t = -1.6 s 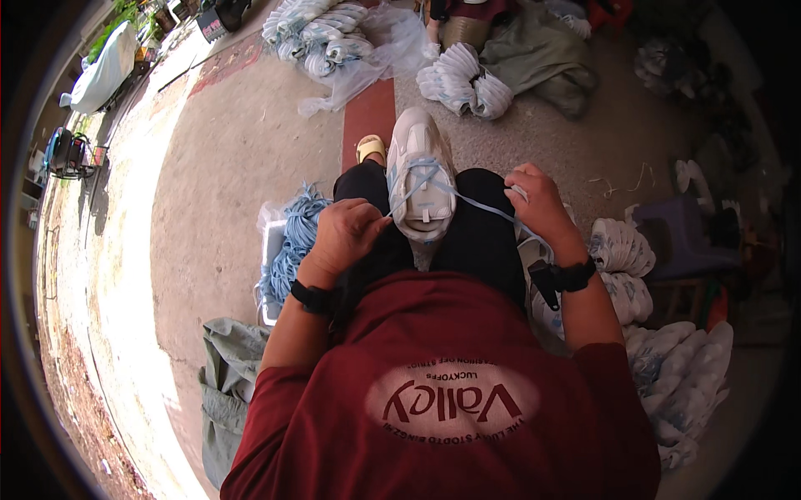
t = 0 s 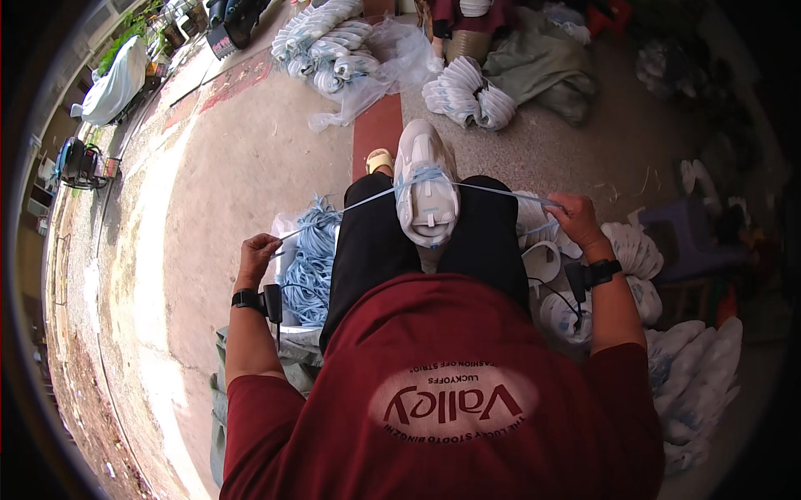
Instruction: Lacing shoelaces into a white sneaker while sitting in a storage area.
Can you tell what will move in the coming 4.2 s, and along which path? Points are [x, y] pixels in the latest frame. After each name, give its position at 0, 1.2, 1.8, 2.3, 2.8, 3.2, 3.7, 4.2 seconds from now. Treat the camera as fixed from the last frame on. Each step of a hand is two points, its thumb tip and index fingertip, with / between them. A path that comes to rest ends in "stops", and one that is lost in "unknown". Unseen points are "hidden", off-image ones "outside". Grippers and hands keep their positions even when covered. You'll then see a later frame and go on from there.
light blue shoelace: [425, 177] [424, 182] [425, 179] [424, 181] [442, 176] [421, 175] [397, 191] [397, 188]
left hand: [279, 242]/[278, 244] [321, 229]/[326, 237] [387, 186]/[387, 191] [402, 192]/[402, 192] [437, 191]/[433, 191] [400, 210]/[398, 208] [392, 202]/[389, 197] [401, 200]/[401, 203]
right hand: [551, 207]/[551, 199] [513, 228]/[516, 230] [448, 178]/[454, 182] [442, 180]/[448, 183] [443, 188]/[445, 189] [443, 186]/[442, 183] [409, 189]/[405, 187] [409, 181]/[404, 177]

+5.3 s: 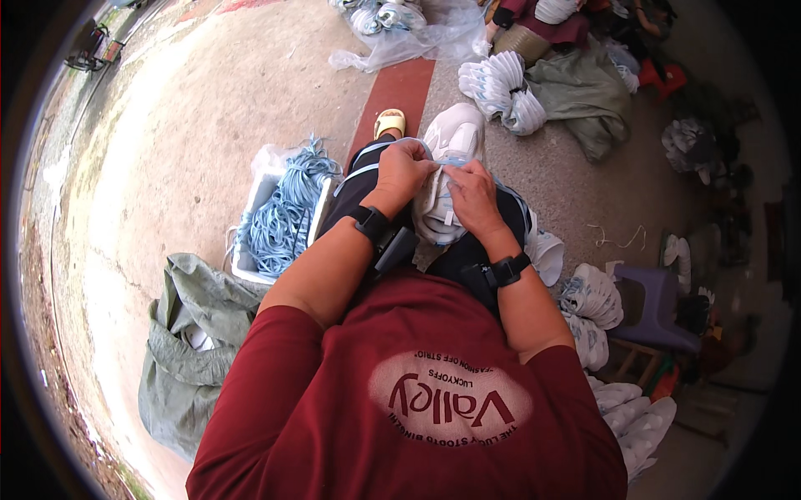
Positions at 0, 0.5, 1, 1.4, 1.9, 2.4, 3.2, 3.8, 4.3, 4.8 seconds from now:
light blue shoelace: [444, 162] [442, 155] [467, 172] [460, 171] [451, 173] [453, 172] [454, 173] [454, 174] [443, 173] [454, 174]
left hand: [433, 165]/[426, 163] [435, 173]/[430, 172] [457, 179]/[448, 174] [396, 160]/[394, 160] [282, 187]/[282, 187] [433, 152]/[428, 159] [420, 154]/[417, 161] [327, 144]/[316, 145] [388, 180]/[385, 167] [420, 191]/[422, 180]
right hand: [452, 183]/[445, 169] [440, 173]/[439, 173] [497, 235]/[493, 239] [558, 224]/[554, 225] [558, 257]/[559, 254] [484, 174]/[484, 173] [483, 179]/[484, 187] [560, 217]/[570, 214] [604, 288]/[663, 289] [670, 454]/[687, 486]

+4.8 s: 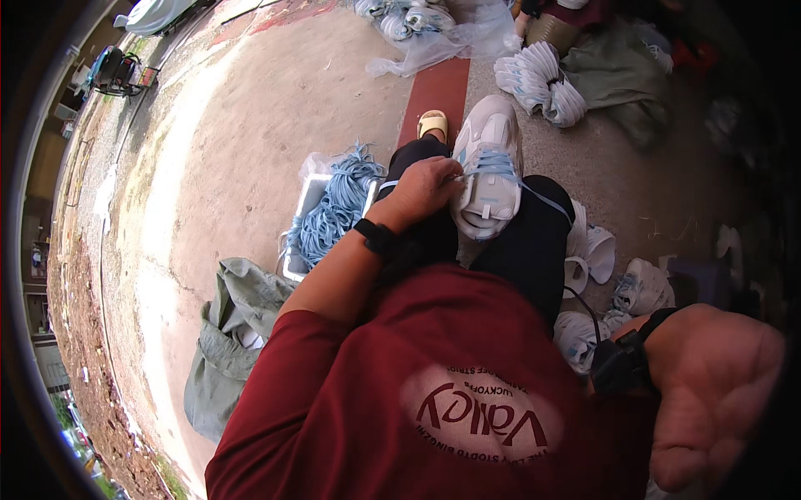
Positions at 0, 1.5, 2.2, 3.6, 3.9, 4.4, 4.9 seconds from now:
left hand: [460, 185]/[461, 174] [262, 226]/[262, 228] [353, 203]/[347, 211] [505, 179]/[503, 176] [498, 180]/[495, 178] [461, 166]/[458, 171] [473, 166]/[464, 170]

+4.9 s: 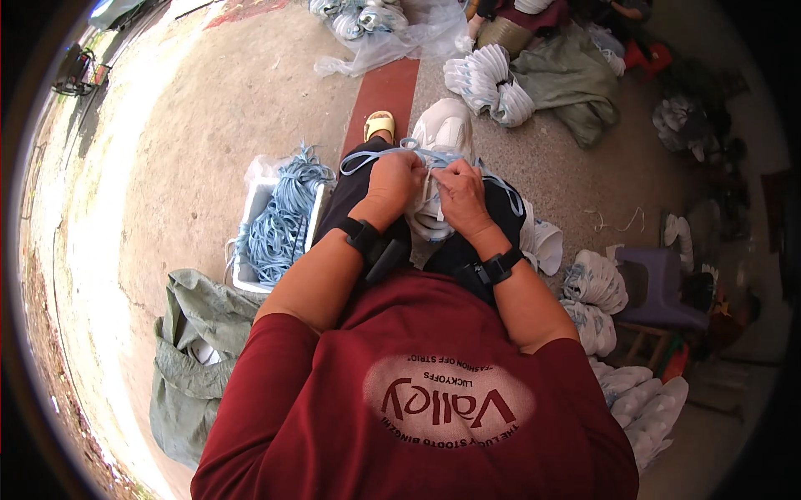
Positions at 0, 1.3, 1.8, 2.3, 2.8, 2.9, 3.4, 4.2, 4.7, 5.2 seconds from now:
light blue shoelace: [432, 157] [441, 161] [441, 162] [444, 162] [445, 163] [446, 162] [454, 164] [442, 164] stops
left hand: [423, 169]/[414, 173] [429, 191]/[429, 185] [424, 180]/[418, 179] [423, 184]/[417, 183] [423, 182]/[424, 180] [426, 183]/[426, 181] [455, 189]/[451, 183] [468, 264]/[466, 261] [464, 264]/[463, 261] [437, 270]/[434, 264]
right hand: [440, 181]/[432, 174] [454, 191]/[451, 183] [459, 183]/[457, 177] [476, 197]/[477, 198] [479, 197]/[478, 199] [478, 198]/[477, 199] [483, 196]/[481, 197] [463, 181]/[463, 182] [450, 181]/[456, 183] [450, 186]/[453, 185]

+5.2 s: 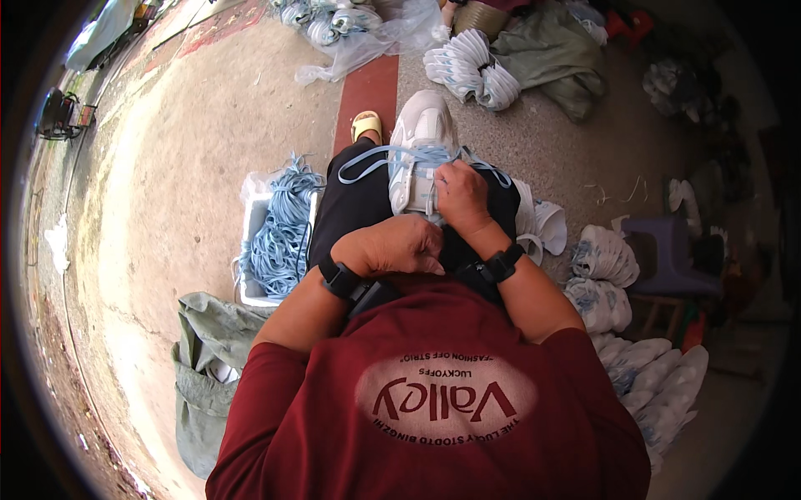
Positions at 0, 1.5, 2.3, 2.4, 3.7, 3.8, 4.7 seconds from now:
left hand: [433, 266]/[429, 260] [394, 173]/[392, 174] [333, 183]/[335, 175] [354, 179]/[352, 173] [408, 161]/[411, 151] [410, 161]/[414, 153] [390, 179]/[382, 169]
right hand: [438, 179]/[441, 178] [430, 190]/[424, 187] [500, 185]/[503, 177] [492, 181]/[494, 173] [461, 170]/[468, 183] [459, 169]/[466, 184] [488, 184]/[486, 171]

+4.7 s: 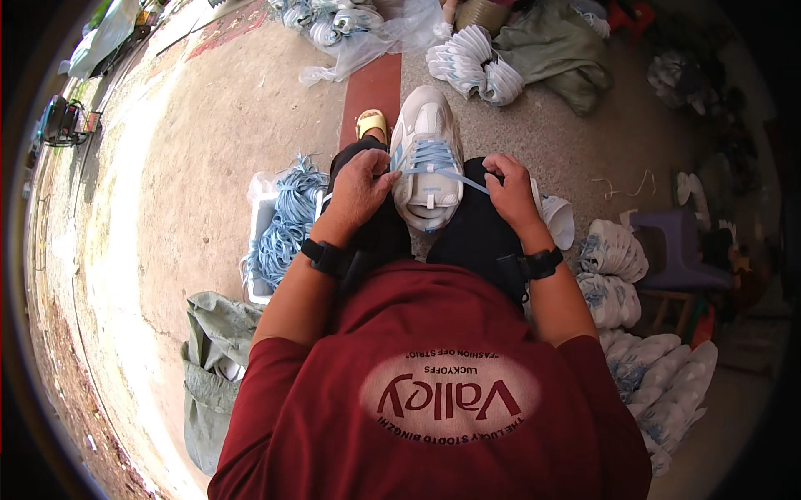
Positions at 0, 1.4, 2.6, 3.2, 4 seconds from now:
left hand: [392, 175]/[383, 164] [389, 173]/[374, 174] [380, 184]/[375, 183] [381, 186]/[376, 183] [335, 164]/[329, 165]
right hand: [491, 177]/[488, 164] [442, 176]/[448, 148] [458, 170]/[459, 164] [449, 164]/[450, 160] [454, 177]/[458, 169]

